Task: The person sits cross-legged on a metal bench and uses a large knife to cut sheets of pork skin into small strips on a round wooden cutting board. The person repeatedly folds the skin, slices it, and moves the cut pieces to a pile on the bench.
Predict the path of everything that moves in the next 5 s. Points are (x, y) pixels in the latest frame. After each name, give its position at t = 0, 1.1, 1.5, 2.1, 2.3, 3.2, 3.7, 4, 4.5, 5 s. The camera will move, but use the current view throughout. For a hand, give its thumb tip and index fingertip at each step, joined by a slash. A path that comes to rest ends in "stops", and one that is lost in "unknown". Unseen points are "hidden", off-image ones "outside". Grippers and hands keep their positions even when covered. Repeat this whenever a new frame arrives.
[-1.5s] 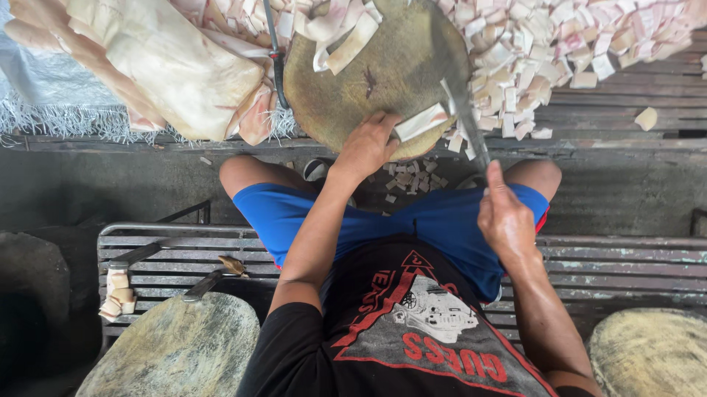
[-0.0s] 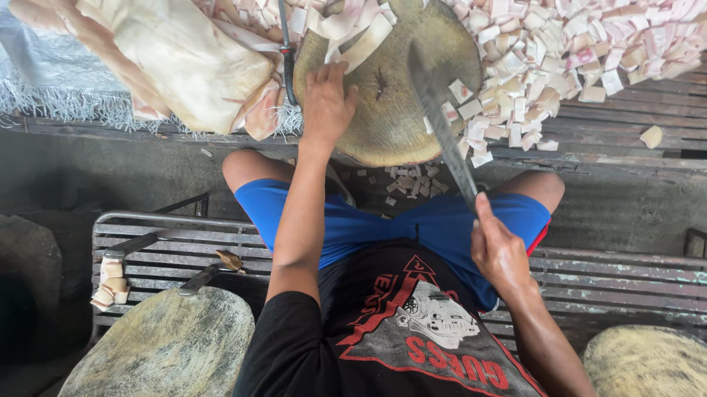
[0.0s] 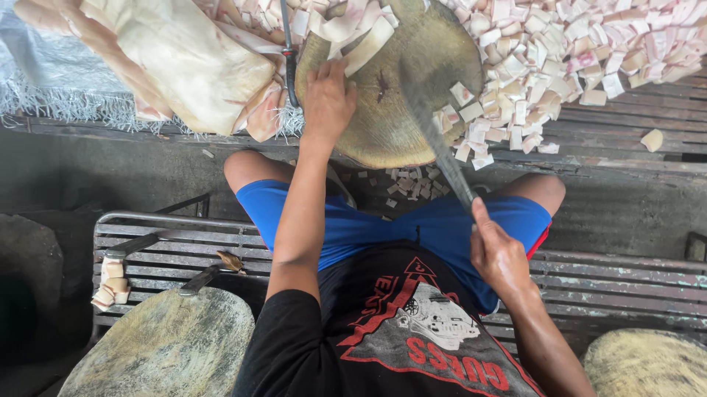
large knife: (440, 146) (578, 111) (510, 105) (488, 108) (455, 128) (454, 127) (495, 96) (494, 103) (556, 101) (468, 106)
cream pork skin strip: (368, 46) (440, 124) (424, 133) (427, 131) (424, 132) hidden hidden hidden hidden hidden
pinkish pork skin strip: (337, 25) (337, 25) (337, 25) (337, 25) (337, 25) (342, 14) (343, 2) (445, 110) (441, 113) (430, 117)
left hand: (353, 85)/(347, 58) (428, 141)/(431, 108) (405, 158)/(404, 123) (414, 146)/(412, 131) (412, 147)/(410, 131) (352, 45)/(336, 6) (356, 15)/outside (409, 116)/(429, 99) (406, 140)/(420, 127) (394, 146)/(397, 121)
right hand: (476, 227)/(479, 196) (522, 204)/(555, 183) (506, 203)/(527, 177) (488, 204)/(503, 178) (480, 208)/(487, 177) (489, 205)/(493, 174) (512, 181)/(523, 149) (503, 195)/(518, 163) (521, 191)/(547, 168) (495, 195)/(507, 163)

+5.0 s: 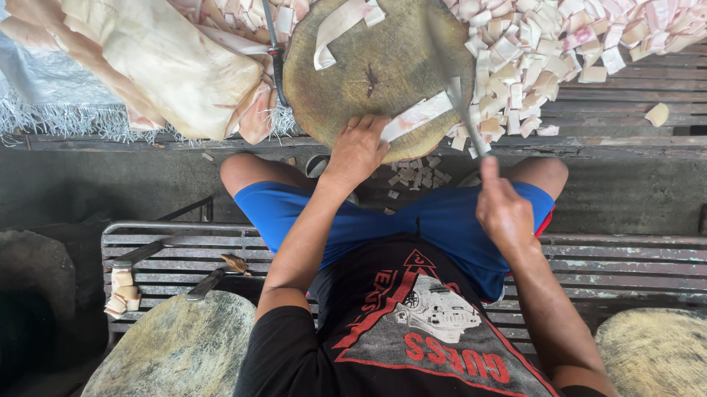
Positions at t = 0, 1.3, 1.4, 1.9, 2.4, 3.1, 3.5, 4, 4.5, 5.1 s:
large knife: (457, 99) (423, 110) (411, 125) (410, 131) (444, 110) (473, 92) (477, 92) (472, 93) (466, 91) (413, 125)
pinkish pork skin strip: (418, 115) (402, 124) (400, 125) (393, 131) hidden hidden hidden hidden hidden hidden
long curved pork skin strip: (338, 24) (338, 24) (338, 24) (338, 24) (337, 20) (410, 89) (405, 122) (397, 127) (394, 127) (390, 131)
left hand: (385, 145)/(386, 120) (389, 143)/(384, 115) (389, 142)/(384, 113) (372, 135)/(356, 104) (333, 51)/(310, 33) (391, 97)/(396, 94) (379, 132)/(380, 122) (369, 135)/(372, 125) stops
right hand: (491, 188)/(501, 156) (468, 202)/(470, 170) (463, 206)/(461, 171) (459, 212)/(456, 177) (479, 190)/(481, 157) (496, 182)/(504, 148) (498, 187)/(513, 156) (489, 196)/(501, 166) (482, 198)/(492, 171) (462, 207)/(463, 175)

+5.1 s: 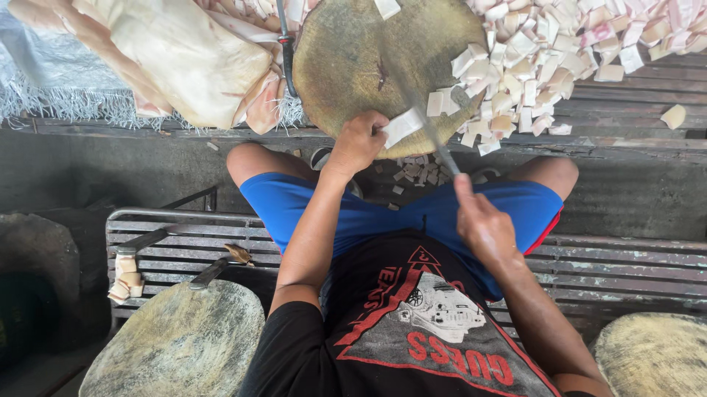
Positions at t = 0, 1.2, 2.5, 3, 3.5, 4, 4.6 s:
large knife: (423, 121) (423, 123) (319, 33) (254, 11) (238, 4) (237, 1) outside
large pork skin sheet: (193, 55) (193, 55) (193, 55) (193, 55) (153, 32) (158, 48) (159, 30)
left hand: (383, 132)/(383, 122) (374, 135)/(364, 123) (261, 48)/(190, 27) (244, 38)/(167, 37) (164, 68)/(132, 47) (167, 55)/(161, 60) (199, 28)/(170, 12)
right hand: (469, 206)/(471, 173) (468, 215)/(467, 182) (343, 90)/(347, 51) (290, 65)/(286, 30) (268, 51)/(265, 14) (273, 58)/(270, 21) (278, 44)/(277, 4)

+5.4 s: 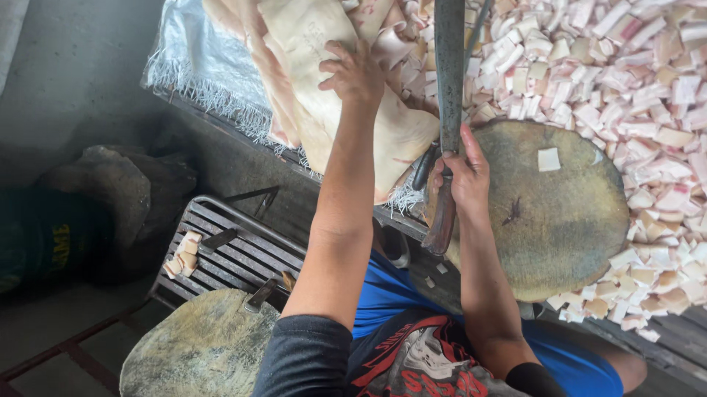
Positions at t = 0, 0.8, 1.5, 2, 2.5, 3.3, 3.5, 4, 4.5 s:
large knife: (450, 88) (421, 78) outside outside outside (640, 310) outside (595, 299) (659, 324)
large pork skin sheet: (342, 83) (358, 88) (544, 163) outside outside (649, 277) (638, 274) (648, 280) (655, 287)
left hand: (382, 63)/(356, 37) (315, 72)/(309, 60) unknown
right hand: (447, 155)/(462, 122) (425, 131)/(436, 95) (670, 286)/outside (691, 382)/outside outside outside outside (581, 395)/(608, 378) outside

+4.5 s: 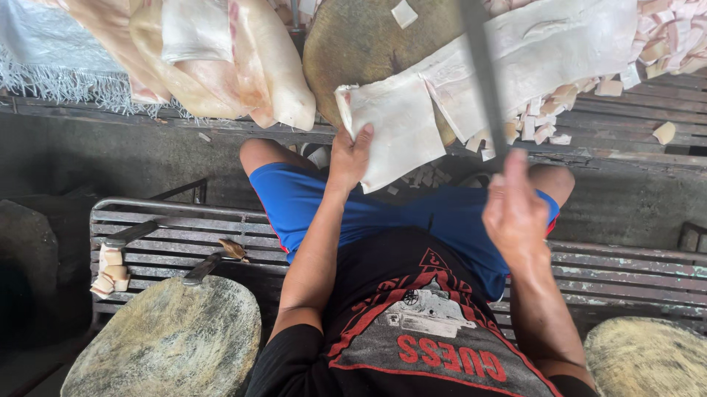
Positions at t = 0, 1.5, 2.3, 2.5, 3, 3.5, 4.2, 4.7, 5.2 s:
large knife: (487, 83) (451, 98) (473, 108) (468, 92) (510, 73) (466, 84) (451, 82) (616, 95) (450, 86)
large pork skin sheet: (497, 68) (569, 42) stops
square pork skin slab: hidden (411, 91) (405, 103) (399, 111) (397, 120) (398, 124) (399, 108) (400, 106) (393, 111)
bunch of white pork skin strips: hidden hidden hidden hidden hidden (480, 87) (479, 71) stops
left hand: (371, 125)/(364, 115) (407, 117)/(382, 97) (398, 130)/(386, 104) (395, 139)/(384, 114) (395, 144)/(382, 118) (387, 133)/(396, 99) (369, 114)/(336, 82) (363, 112)/(344, 87) (367, 115)/(350, 96)
right hand: (499, 179)/(519, 153) (482, 188)/(487, 152) (498, 196)/(506, 163) (487, 184)/(498, 153) (486, 171)/(502, 144) (492, 172)/(498, 136) (474, 180)/(482, 149) (529, 187)/(575, 174) (471, 176)/(480, 143)

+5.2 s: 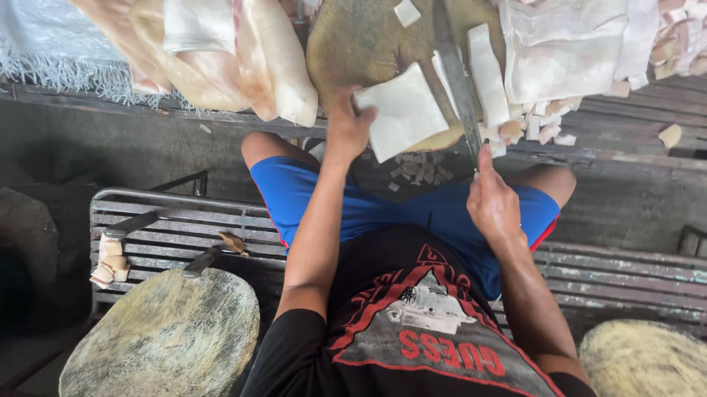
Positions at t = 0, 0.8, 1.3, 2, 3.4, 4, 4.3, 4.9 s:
large knife: (461, 88) (463, 80) (464, 75) (514, 102) (547, 88) (493, 84) (521, 91) (554, 104)
square pork skin slab: (402, 111) (413, 109) (422, 109) (420, 109) hidden hidden hidden hidden
bunch of white pork skin strips: (487, 74) (487, 74) (481, 83) (477, 81) (482, 58) outside stops
wide white pork skin strip: hidden hidden hidden hidden hidden (395, 16) (437, 46) (449, 117)
left hand: (376, 114)/(360, 94) (385, 106)/(369, 85) (407, 102)/(389, 80) (385, 115)/(368, 90) (427, 72)/(440, 50) (371, 35)/(368, 17) (408, 40)/(402, 20) (417, 142)/(418, 112)
right hand: (477, 180)/(488, 147) (471, 188)/(477, 154) (480, 173)/(491, 139) (486, 187)/(483, 170) (519, 178)/(549, 147) (485, 169)/(506, 133) (502, 175)/(531, 141) (534, 198)/(566, 177)

